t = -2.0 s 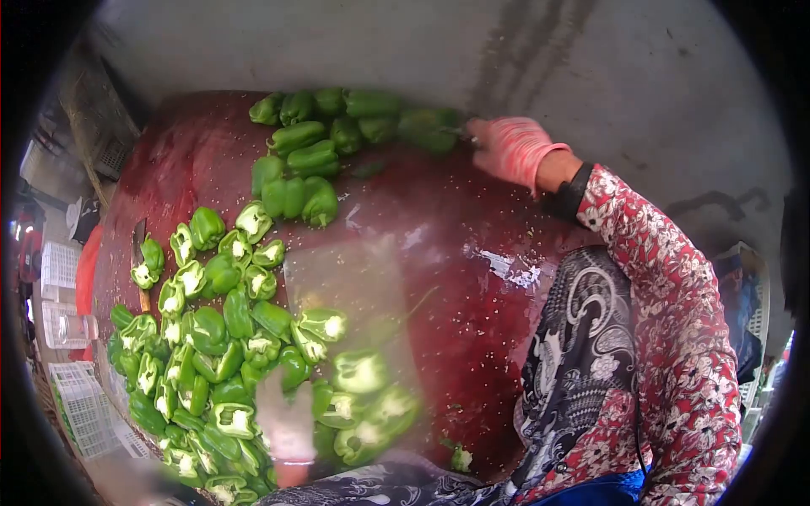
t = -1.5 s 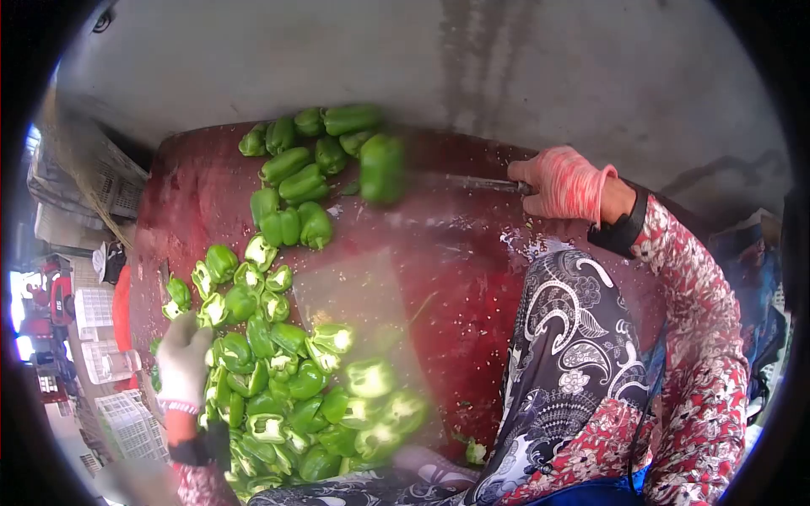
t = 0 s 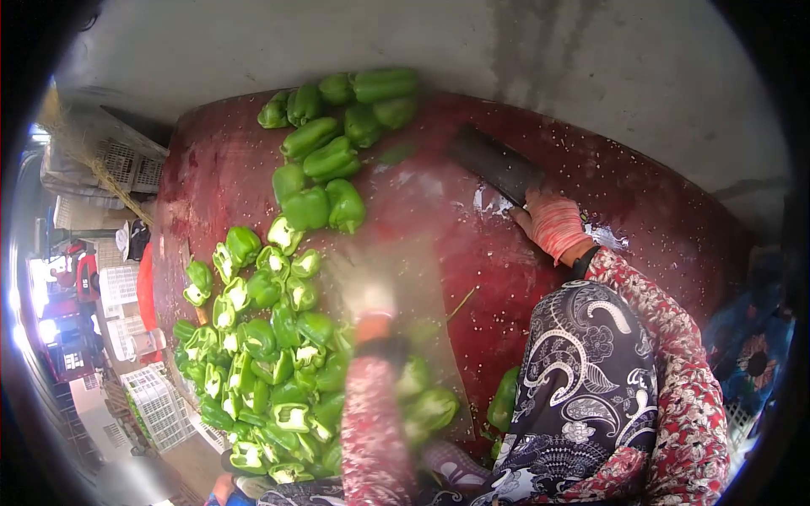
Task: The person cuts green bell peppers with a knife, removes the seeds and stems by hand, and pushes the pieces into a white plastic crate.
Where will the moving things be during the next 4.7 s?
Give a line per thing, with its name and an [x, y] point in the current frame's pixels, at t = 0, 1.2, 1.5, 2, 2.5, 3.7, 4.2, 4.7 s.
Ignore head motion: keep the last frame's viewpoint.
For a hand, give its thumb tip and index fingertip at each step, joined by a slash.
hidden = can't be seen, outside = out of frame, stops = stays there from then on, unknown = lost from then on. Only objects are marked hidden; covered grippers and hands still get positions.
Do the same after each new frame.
large kitchen knife: [496, 164] [408, 154] [218, 95] [311, 113] hidden [327, 150] [405, 166] [456, 176]
long green bell pepper: [383, 85] [542, 244] [513, 374] stops
green bell pepper: [305, 209] [305, 209] [305, 209] [317, 213] [389, 246] stops
green bell pepper: [289, 183] [289, 183] [289, 183] [289, 183] [289, 183] [300, 144] [411, 199] [430, 198]
long green bell pepper: [310, 137] [310, 137] [310, 137] [340, 136] [491, 194] stops
green bell pepper: [273, 111] [273, 111] [273, 103] [282, 122] [281, 143] [281, 143] [423, 267] [471, 256]
green bell pepper: [344, 205] [344, 205] [344, 205] [375, 219] [469, 300] stops
green bell pepper: [330, 158] [330, 158] [330, 158] [366, 166] [534, 257] stops
green bell pepper: [362, 124] [364, 124] hidden hidden hidden [574, 291] stops
small green bell pepper: [335, 89] [335, 89] [346, 82] [368, 68] [529, 153] stops
green bell pepper: [304, 104] [304, 104] [310, 92] [348, 86] [360, 99] [550, 190] stops
left hand: [375, 255]/[342, 242] [387, 265]/[350, 251] [386, 266]/[351, 249] [383, 266]/[352, 250] [391, 260]/[351, 250] [370, 271]/[325, 275] [376, 273]/[330, 271] [390, 276]/[339, 258]
right hand: [516, 211]/[532, 199] [505, 157]/[494, 126] [282, 108]/[282, 92] [382, 86]/[370, 87] [375, 69]/[367, 64] [418, 144]/[407, 130] [496, 151]/[472, 136] [557, 210]/[530, 179]

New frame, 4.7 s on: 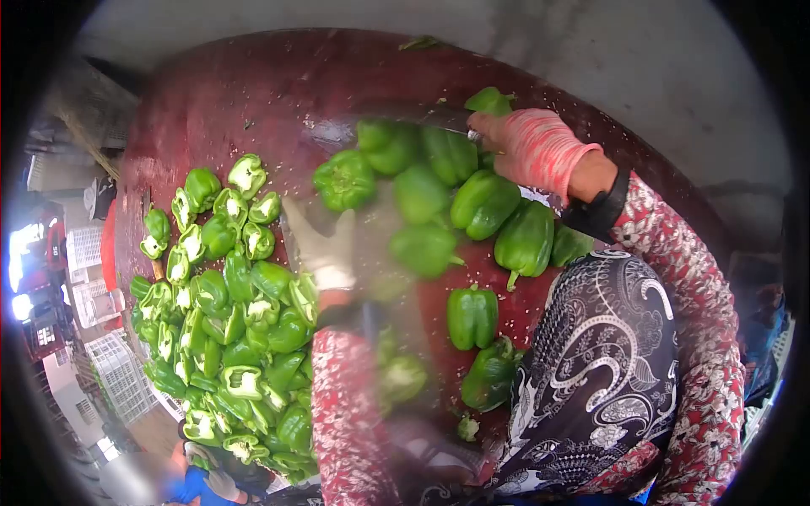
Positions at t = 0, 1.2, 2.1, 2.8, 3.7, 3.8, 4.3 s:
large kitchen knife: [411, 116] [315, 231] [480, 113] [310, 158] [526, 98] [524, 101] [428, 99]
green bell pepper: [344, 180] [336, 228] hidden hidden hidden hidden hidden
green bell pepper: [389, 143] [389, 143] [397, 132] [341, 215] hidden hidden hidden
long green bell pepper: [449, 152] [449, 152] [449, 152] [449, 152] [449, 152] [445, 131] [389, 145]
left hand: [342, 213]/[294, 193] [332, 259]/[292, 245] [394, 136]/[373, 106] [341, 231]/[309, 217] [388, 173]/[328, 145] [466, 147]/[404, 112] [386, 145]/[364, 144]
right hand: [507, 154]/[482, 125] [383, 267]/[381, 258] [505, 222]/[502, 196] [392, 254]/[392, 234] [534, 207]/[533, 179] [533, 209]/[534, 183] [474, 203]/[472, 183]

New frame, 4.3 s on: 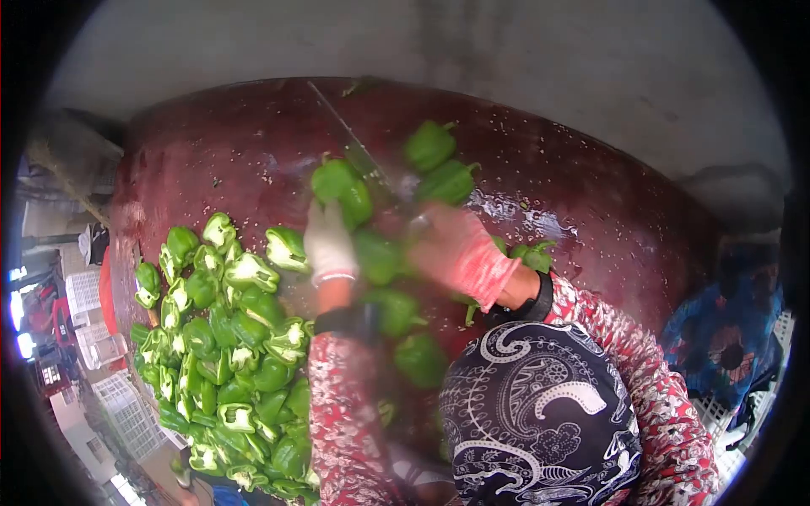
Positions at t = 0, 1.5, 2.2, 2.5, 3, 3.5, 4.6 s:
large kitchen knife: [361, 149] [329, 249] [494, 136] [474, 192] [403, 110] [403, 181] [510, 161]
small green bell pepper: [430, 145] [430, 145] [430, 145] [406, 171] [398, 175] [387, 175] [312, 200]
left hand: [331, 198]/[314, 196] [252, 363]/[225, 367] [435, 210]/[398, 186] [431, 206]/[390, 169] [402, 202]/[374, 173] [389, 188]/[360, 174] [427, 207]/[419, 182]
right hand: [415, 246]/[414, 224] [395, 314]/[391, 289] [515, 196]/[517, 170] [514, 251]/[510, 221] [460, 202]/[459, 183] [435, 223]/[437, 209] [531, 246]/[522, 210]

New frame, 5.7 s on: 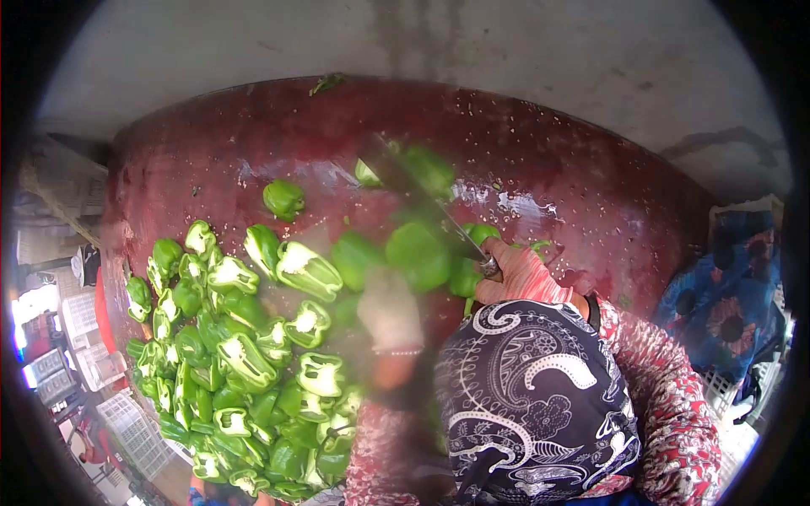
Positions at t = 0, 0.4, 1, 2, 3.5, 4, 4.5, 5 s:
large kitchen knife: [421, 200] [403, 236] [393, 248] [500, 194] [459, 433] [502, 370] [478, 410] [471, 466]
large green bell pepper: hidden hidden hidden [474, 405] [474, 405] [474, 405] [474, 405] [466, 455]
green bell pepper: [418, 256] [409, 241] [416, 283] [416, 283] hidden hidden hidden hidden
green bell pepper: [478, 240] [478, 240] [478, 240] [478, 240] [478, 240] [478, 240] [430, 426] hidden
left hand: [401, 268]/[387, 268] [401, 276]/[389, 270] [351, 270]/[322, 259] [393, 163]/[375, 131] [389, 467]/[365, 440] outside outside outside
right hand: [476, 281]/[466, 247] [437, 289]/[438, 278] [457, 314]/[448, 294] [541, 241]/[542, 221] [512, 459]/[508, 437] [546, 410]/[556, 384] [530, 448]/[533, 435] [507, 501]/[513, 484]

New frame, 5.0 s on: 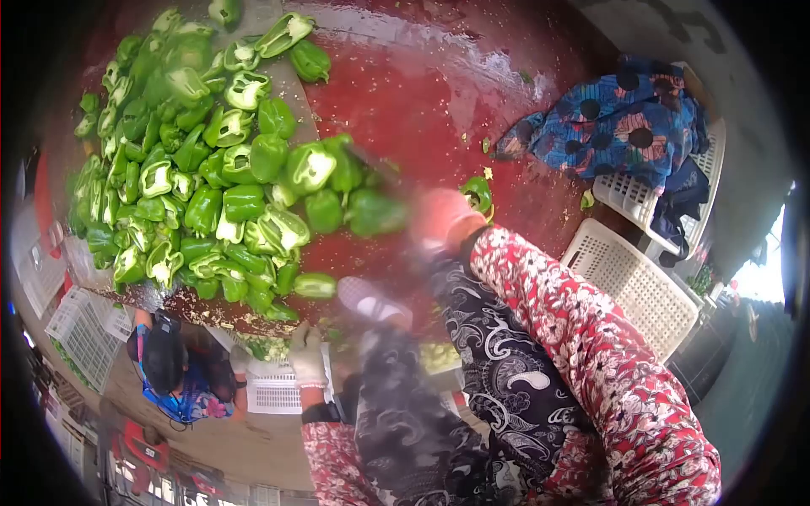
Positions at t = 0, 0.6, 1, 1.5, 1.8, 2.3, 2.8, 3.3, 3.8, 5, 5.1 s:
large kitchen knife: [377, 168] [309, 76] [326, 206] [347, 229] [347, 235] [405, 229] [427, 209] [371, 284] [380, 293] [340, 339] [342, 335]
large green bell pepper: [376, 213] [384, 249] stops
green bell pepper: [323, 210] [323, 210] [323, 210] [323, 210] [323, 210] [323, 210] [323, 210] [332, 226] [308, 319] [318, 309] [327, 306]
left hand: [315, 331]/[309, 325] [323, 346]/[320, 340] [350, 382]/[346, 375] [343, 407]/[346, 400] [343, 410]/[342, 402] [317, 406]/[312, 401] [320, 335]/[309, 330] [355, 268]/[321, 256] [327, 338]/[299, 331] [321, 335]/[300, 324] [321, 328]/[300, 320]
right hand: [419, 220]/[423, 205] [352, 106]/[358, 91] [376, 234]/[371, 210] [387, 255]/[391, 235] [388, 272]/[393, 249] [437, 275]/[441, 253] [435, 251]/[442, 238] [411, 317]/[410, 299] [408, 325]/[411, 311] [359, 365]/[359, 359] [359, 361]/[362, 355]

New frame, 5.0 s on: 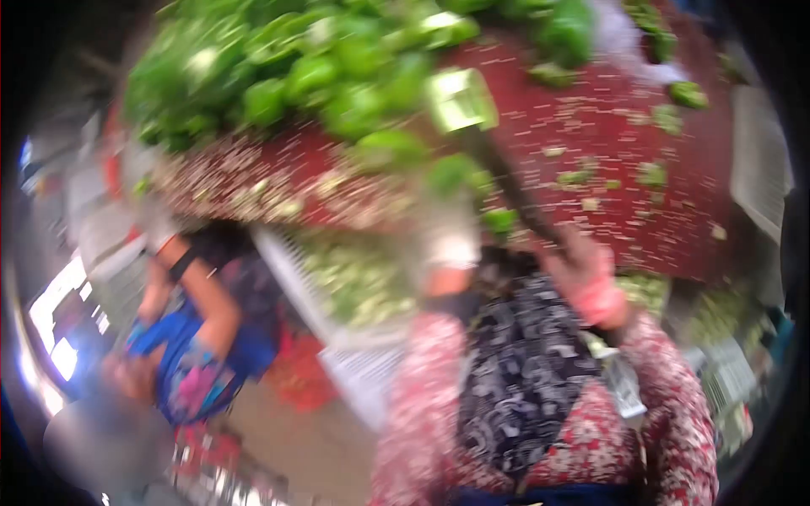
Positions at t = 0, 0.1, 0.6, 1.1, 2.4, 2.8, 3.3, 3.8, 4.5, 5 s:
large kitchen knife: [509, 183] [510, 179] [510, 179] [501, 195] [452, 115] [614, 39] [572, 106] [554, 129] [559, 125] [539, 104]
large green bell pepper: [566, 32] [566, 32] [566, 32] [566, 32] [566, 32] [570, 27] [515, 125] [522, 123] [526, 120] [528, 118]
green bell pepper: [453, 175] [467, 172] [457, 165] [461, 170] [327, 168] [349, 159] stops
left hand: [464, 186]/[421, 170] [465, 175]/[421, 166] [489, 173]/[446, 147] [450, 160]/[425, 166] [322, 170]/[288, 179] [575, 31]/[539, 6] [520, 119]/[482, 104] [524, 113]/[481, 98] [537, 109]/[486, 90] [539, 113]/[486, 90]
right hand: [546, 251]/[548, 235] [546, 243]/[551, 230] [554, 237]/[564, 226] [553, 244]/[561, 227] [509, 195]/[513, 177] [632, 97]/[633, 94] [607, 202]/[607, 198] [602, 219]/[613, 199] [616, 217]/[623, 201] [583, 176]/[582, 170]

